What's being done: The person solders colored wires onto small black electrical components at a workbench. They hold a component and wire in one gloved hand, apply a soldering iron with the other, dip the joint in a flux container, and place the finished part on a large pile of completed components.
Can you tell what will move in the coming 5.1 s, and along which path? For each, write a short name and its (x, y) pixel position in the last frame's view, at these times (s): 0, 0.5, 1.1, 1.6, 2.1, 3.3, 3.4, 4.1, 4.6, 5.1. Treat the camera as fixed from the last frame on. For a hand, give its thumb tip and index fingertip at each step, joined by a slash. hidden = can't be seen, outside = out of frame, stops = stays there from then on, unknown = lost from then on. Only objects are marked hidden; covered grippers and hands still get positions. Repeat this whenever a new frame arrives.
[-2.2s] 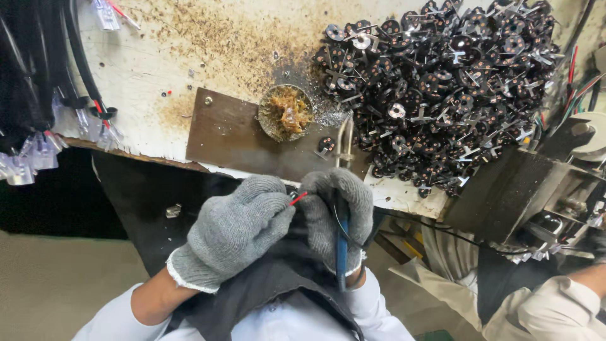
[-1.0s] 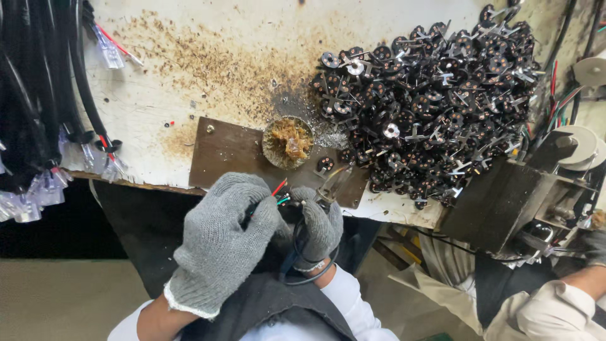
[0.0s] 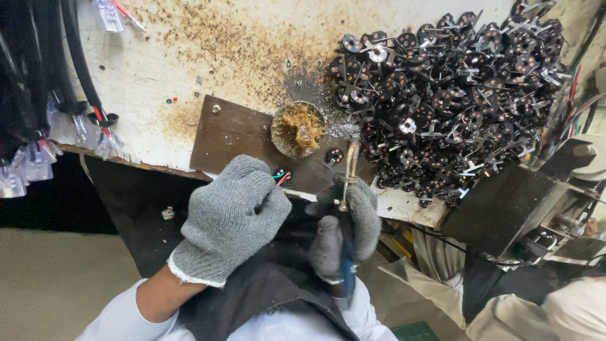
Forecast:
soldering iron with blue handle: (346, 216) (343, 243) (349, 237) (350, 236) (353, 236) (348, 242) (340, 250) (352, 237) (351, 234) (367, 228)
right hand: (322, 197)/(320, 197) (318, 229)/(321, 222) (324, 231)/(327, 214) (323, 228)/(325, 208) (327, 230)/(328, 212) (324, 228)/(324, 214) (323, 228)/(322, 215) (321, 222)/(320, 212) (319, 219)/(317, 210) (341, 215)/(346, 205)

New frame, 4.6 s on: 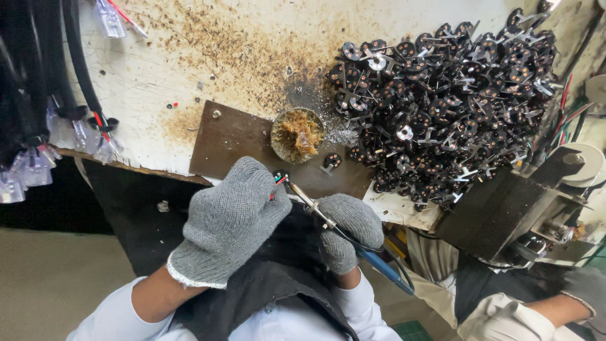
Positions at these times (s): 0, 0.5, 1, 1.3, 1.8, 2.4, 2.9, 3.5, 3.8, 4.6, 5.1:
soldering iron with blue handle: (347, 236) (363, 231) (358, 215) (314, 216) (311, 221) (310, 218) (309, 217) (404, 254) (360, 224) (317, 207) (352, 198)
black cable with colored wires: (274, 189) (275, 186) (278, 183) (277, 186) (285, 183) (284, 183) (284, 184) (280, 189) (219, 186) (232, 179) (228, 181)
small round black component: (281, 177) (282, 176) (283, 174) (283, 176) (288, 177) (287, 176) (286, 176) (286, 176) (234, 164) (244, 159) (242, 159)
small round black component: (331, 161) (331, 161) (331, 161) (331, 161) (331, 161) (331, 161) (331, 161) (331, 161) (331, 161) (299, 176) (288, 173)
left hand: (286, 197)/(267, 191) (284, 190)/(269, 188) (285, 187)/(273, 185) (288, 192)/(272, 186) (288, 199)/(277, 190) (289, 199)/(276, 190) (287, 197)/(274, 190) (286, 190)/(273, 190) (241, 170)/(220, 179) (244, 172)/(229, 176) (244, 170)/(226, 179)
right hand: (315, 220)/(313, 212) (338, 218)/(343, 208) (352, 190)/(344, 184) (302, 203)/(307, 201) (297, 209)/(302, 202) (298, 207)/(306, 200) (293, 210)/(303, 199) (367, 219)/(365, 208) (351, 194)/(345, 184) (293, 185)/(328, 176) (349, 170)/(355, 166)

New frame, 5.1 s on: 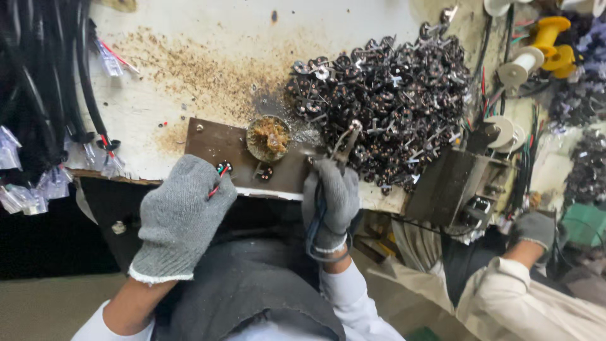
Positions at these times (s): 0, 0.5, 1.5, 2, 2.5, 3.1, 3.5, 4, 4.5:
soldering iron with blue handle: (324, 189) (309, 191) (307, 203) (359, 222) (317, 197) (309, 216) (326, 215) (324, 215) (322, 205)
small round black component: (312, 159) hidden hidden (299, 166) stops
black cable with colored wires: hidden hidden hidden hidden (42, 4) (259, 218) (272, 212) (273, 221) (277, 216)
left hand: (227, 177)/(212, 186) (233, 179)/(220, 186) outside (59, 9)/(8, 3) (56, 100)/(36, 49) (252, 233)/(252, 225) (269, 221)/(267, 215) (269, 228)/(260, 213) (276, 224)/(274, 211)
right hand: (318, 167)/(321, 162) (299, 173)/(307, 165) (293, 186)/(297, 182) (337, 201)/(356, 194) (302, 181)/(312, 161) (277, 228)/(302, 199) (294, 217)/(324, 184) (285, 224)/(311, 191) (286, 214)/(309, 178)

